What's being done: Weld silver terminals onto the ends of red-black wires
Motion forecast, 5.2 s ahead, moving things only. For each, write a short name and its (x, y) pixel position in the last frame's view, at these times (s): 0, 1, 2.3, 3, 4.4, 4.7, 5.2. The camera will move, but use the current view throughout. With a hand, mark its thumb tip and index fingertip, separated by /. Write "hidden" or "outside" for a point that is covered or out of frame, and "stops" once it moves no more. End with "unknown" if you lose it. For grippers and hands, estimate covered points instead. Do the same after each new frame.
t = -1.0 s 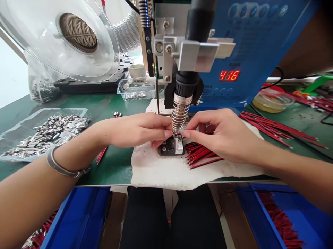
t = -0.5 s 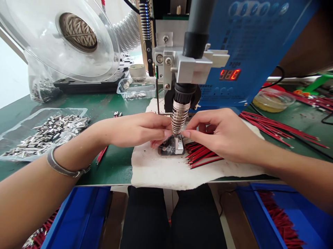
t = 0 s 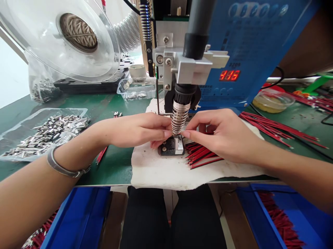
left hand: (173, 136)/(164, 145) (172, 141)/(161, 151) (166, 120)/(148, 128) (163, 118)/(146, 126) stops
right hand: (183, 133)/(185, 139) (186, 140)/(186, 143) (187, 138)/(185, 144) (187, 138)/(185, 142) (188, 139)/(187, 143) (187, 138)/(187, 144) (191, 135)/(187, 139)

